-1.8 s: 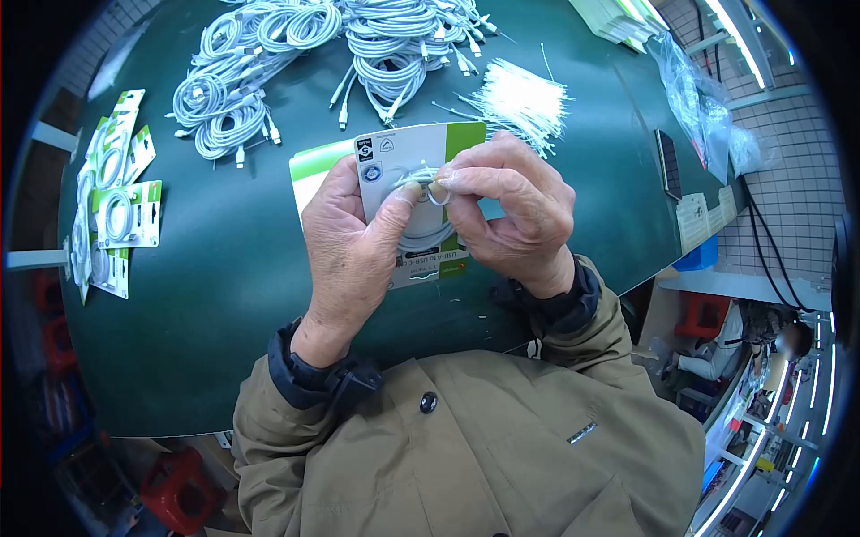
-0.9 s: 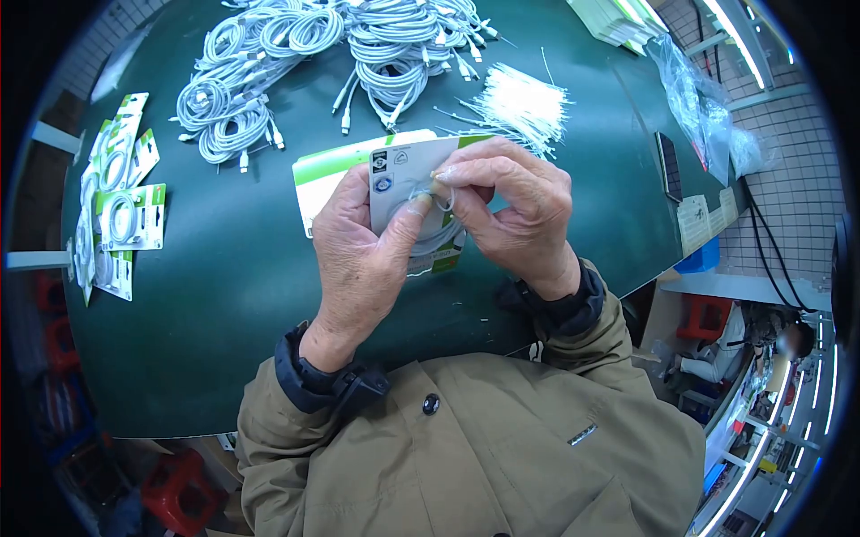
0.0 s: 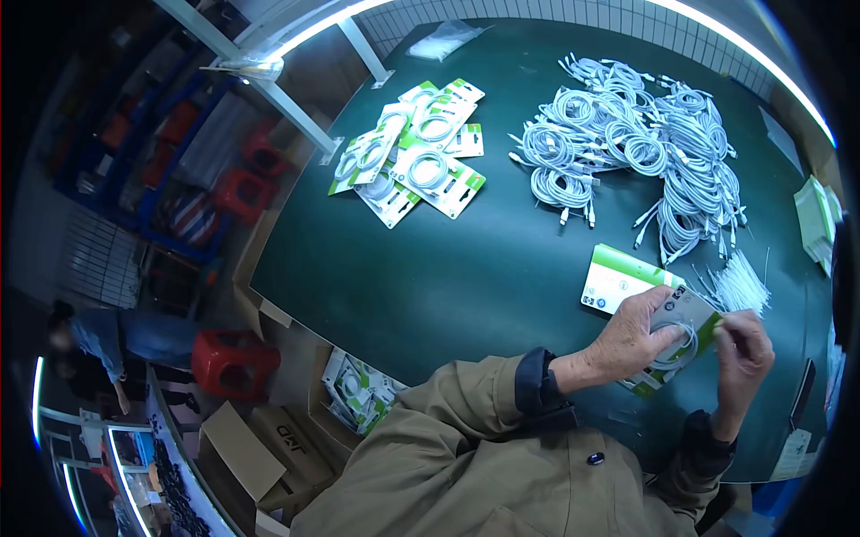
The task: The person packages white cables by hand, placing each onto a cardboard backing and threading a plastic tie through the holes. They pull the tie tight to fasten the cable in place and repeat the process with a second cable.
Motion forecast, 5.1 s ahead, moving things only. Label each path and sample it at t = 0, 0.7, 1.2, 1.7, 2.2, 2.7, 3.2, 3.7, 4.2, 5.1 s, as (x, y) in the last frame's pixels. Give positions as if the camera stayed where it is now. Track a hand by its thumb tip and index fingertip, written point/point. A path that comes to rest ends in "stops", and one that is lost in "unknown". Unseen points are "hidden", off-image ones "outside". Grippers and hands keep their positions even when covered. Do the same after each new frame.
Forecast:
green and white backing card: (672, 340) (675, 354) (663, 360) (642, 359) (636, 334) (646, 325) (676, 323) (511, 148) (494, 121) (494, 121)
coiled white cable: (671, 344) (674, 357) (664, 363) (647, 366) (645, 337) (653, 330) (676, 324) (504, 142) (505, 124) (505, 124)
coiled white cable: (560, 187) (560, 187) (560, 187) (560, 187) (560, 187) (560, 187) (560, 187) (560, 187) (566, 189) (623, 210)
left hand: (679, 332)/(680, 303) (682, 350)/(686, 326) (681, 349)/(689, 327) (686, 349)/(686, 324) (679, 313)/(673, 297) (676, 319)/(674, 270) (660, 344)/(665, 310) (510, 179)/(512, 170) (581, 224)/(584, 194) (626, 193)/(631, 193)
right hand: (719, 329)/(724, 315) (699, 326)/(700, 327) (691, 319)/(696, 316) (701, 310)/(699, 309) (720, 307)/(717, 286) (688, 322)/(682, 307) (703, 320)/(704, 309) (688, 317)/(689, 310) (674, 320)/(673, 320) (670, 325)/(672, 321)

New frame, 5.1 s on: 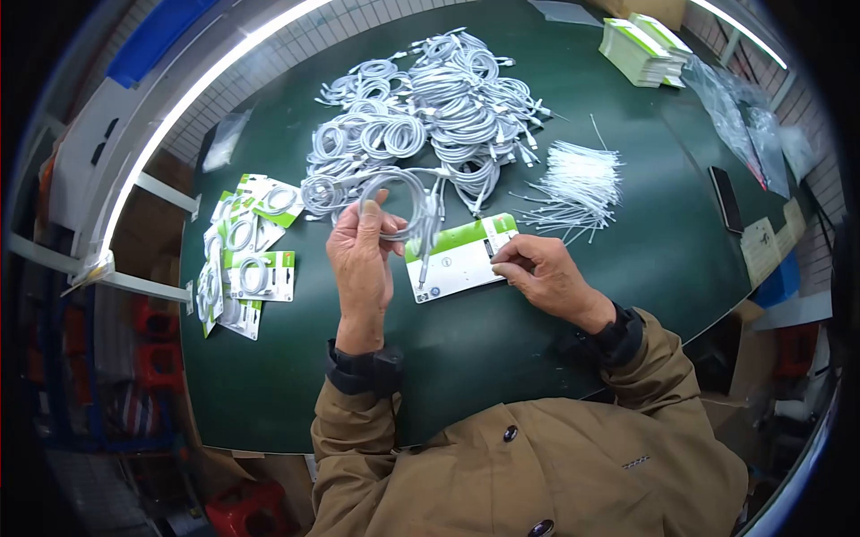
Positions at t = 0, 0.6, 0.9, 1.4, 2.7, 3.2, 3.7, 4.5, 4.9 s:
coiled white cable: (396, 205) (355, 183) (467, 238) (489, 270) (472, 276) (473, 287) (473, 285) (477, 292) (475, 309)
left hand: (364, 203)/(379, 193) (367, 205)/(360, 191) (455, 248)/(465, 255) (494, 254)/(472, 279) (446, 250)/(456, 232) (479, 278)/(474, 250) (454, 261)/(464, 256) (468, 287)/(471, 264) (474, 299)/(479, 278)
right hand: (499, 270)/(499, 265) (501, 263)/(500, 260) (533, 223)/(506, 225) (519, 251)/(497, 253) (497, 262)/(497, 288) (493, 276)/(494, 303) (487, 270)/(473, 277) (492, 283)/(498, 302) (486, 309)/(498, 328)

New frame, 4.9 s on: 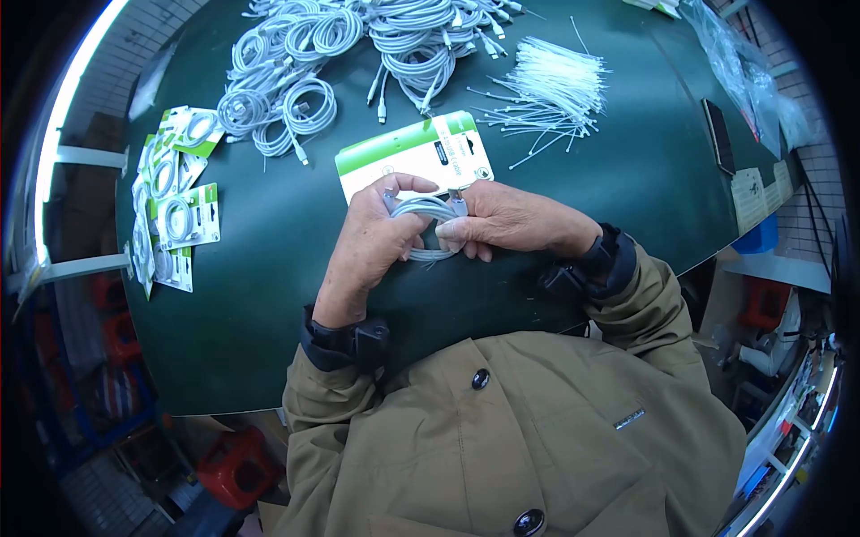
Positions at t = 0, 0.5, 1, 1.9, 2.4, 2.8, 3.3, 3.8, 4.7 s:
coiled white cable: (426, 228) (449, 167) (464, 151) (463, 165) (477, 197) (479, 180) (485, 171) (493, 166) (488, 126)
left hand: (424, 217)/(429, 190) (402, 174)/(330, 105) (496, 208)/(498, 141) (454, 194)/(490, 185) (455, 236)/(502, 224) (455, 220)/(492, 210) (458, 217)/(486, 200) (464, 194)/(481, 170) (428, 209)/(399, 136)
right hand: (439, 230)/(456, 252) (467, 161)/(468, 195) (489, 145)/(468, 134) (467, 201)/(458, 158) (507, 249)/(493, 204) (501, 209)/(494, 182) (510, 204)/(502, 172) (504, 199)/(506, 168) (514, 163)/(511, 153)

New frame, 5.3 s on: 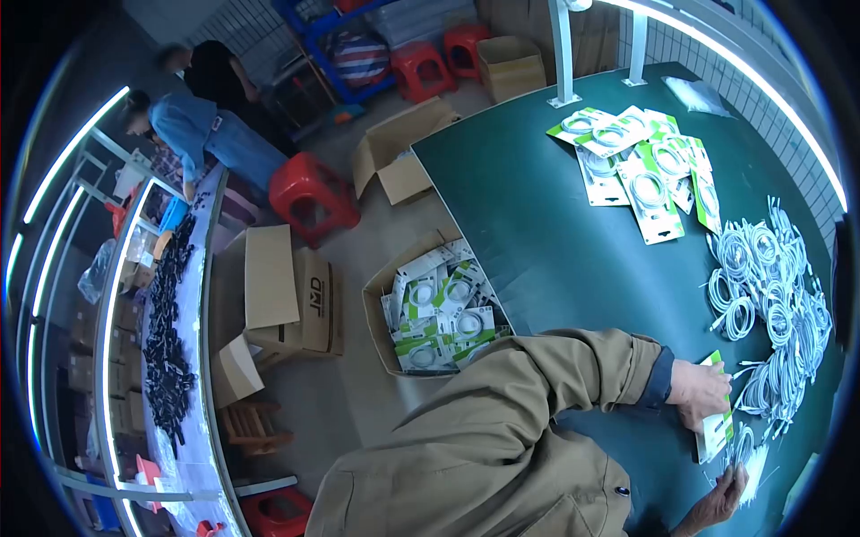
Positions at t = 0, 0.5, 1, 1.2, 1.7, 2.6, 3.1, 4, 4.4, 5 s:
coiled white cable: (740, 450) (742, 459) (739, 453) (737, 449) (733, 441) (708, 450) (741, 458) (723, 445) (715, 446) (715, 449)
green and white backing card: (714, 409) (715, 414) (680, 455) (687, 448) (702, 454) (681, 441) (731, 454) (712, 451) stops
left hand: (695, 431)/(713, 408) (719, 412)/(719, 406) (672, 473)/(675, 463) (682, 463)/(685, 453) (698, 460)/(697, 450) (673, 447)/(673, 453) (719, 461)/(724, 465) (722, 442)/(724, 434) (718, 441)/(714, 442) (721, 442)/(715, 443)
right hand: (733, 467)/(736, 465) (737, 477)/(741, 477) (732, 473)/(736, 472) (729, 470)/(735, 469) (727, 459)/(733, 459) (692, 472)/(699, 474) (719, 475)/(728, 476) (700, 470)/(712, 462) (697, 466)/(705, 459) (696, 470)/(704, 464)

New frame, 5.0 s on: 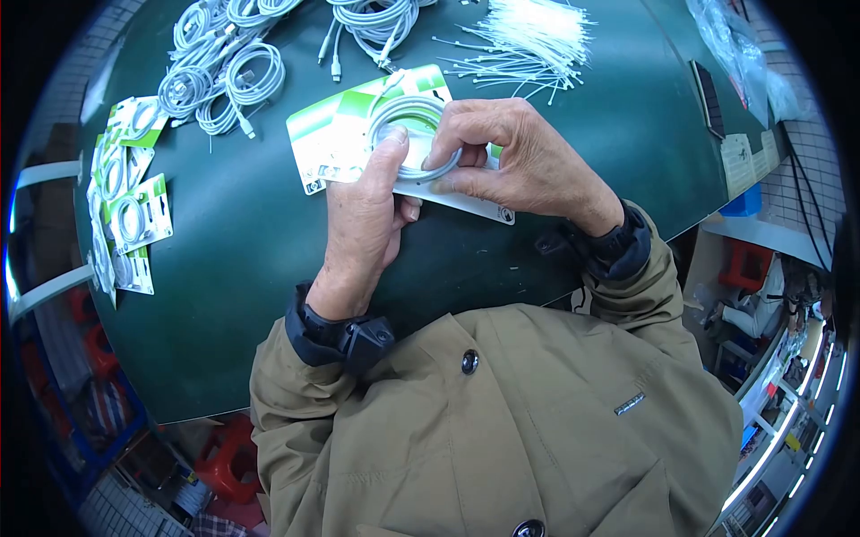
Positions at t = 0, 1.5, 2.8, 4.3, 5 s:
coiled white cable: (413, 138) (311, 116) (305, 120) hidden hidden
green and white backing card: (422, 150) (344, 121) (331, 119) (516, 293) (516, 293)
white zip tie: hidden (513, 105) (535, 82) (531, 179) (519, 204)
left hand: (398, 130)/(409, 129) (301, 124)/(287, 108) (297, 130)/(285, 119) (466, 300)/(507, 266) (470, 300)/(506, 264)
right hand: (442, 184)/(433, 167) (532, 103)/(530, 86) (548, 88)/(545, 80) (511, 197)/(523, 179) (505, 223)/(515, 203)

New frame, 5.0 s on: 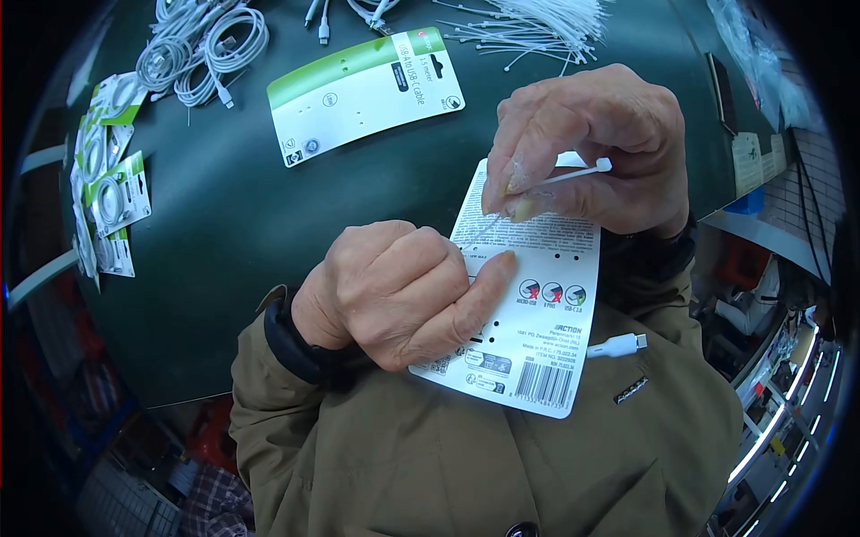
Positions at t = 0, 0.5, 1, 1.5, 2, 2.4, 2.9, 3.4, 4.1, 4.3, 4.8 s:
coiled white cable: hidden hidden hidden (372, 82) (400, 18) (380, 11) (407, 17) (430, 25) (436, 5) stops
green and white backing card: (517, 286) (518, 289) (515, 283) (378, 80) (417, 21) (393, 14) (406, 23) (417, 31) (420, 7) (416, 4) (424, 7)
white zip tie: (531, 187) (500, 230) (500, 215) (390, 172) (434, 107) (425, 140) (457, 121) (444, 126) (458, 150) (459, 155) (462, 160)
left hand: (464, 289)/(508, 255) (469, 287)/(505, 255) (479, 274)/(503, 246) (366, 109)/(347, 88) (390, 25)/(360, 8) (373, 21)/(346, 10) (399, 29)/(363, 7) (406, 37)/(363, 6) (416, 23)/outside (408, 25)/outside (410, 26)/outside
right hand: (512, 208)/(527, 185) (506, 235)/(508, 231) (502, 236)/(507, 220) (600, 40)/(629, 10) (460, 111)/(450, 103) (454, 154)/(448, 145) (456, 99)/(457, 93) (451, 104)/(448, 91) (458, 130)/(475, 125) (457, 138)/(476, 131) (461, 142)/(476, 135)

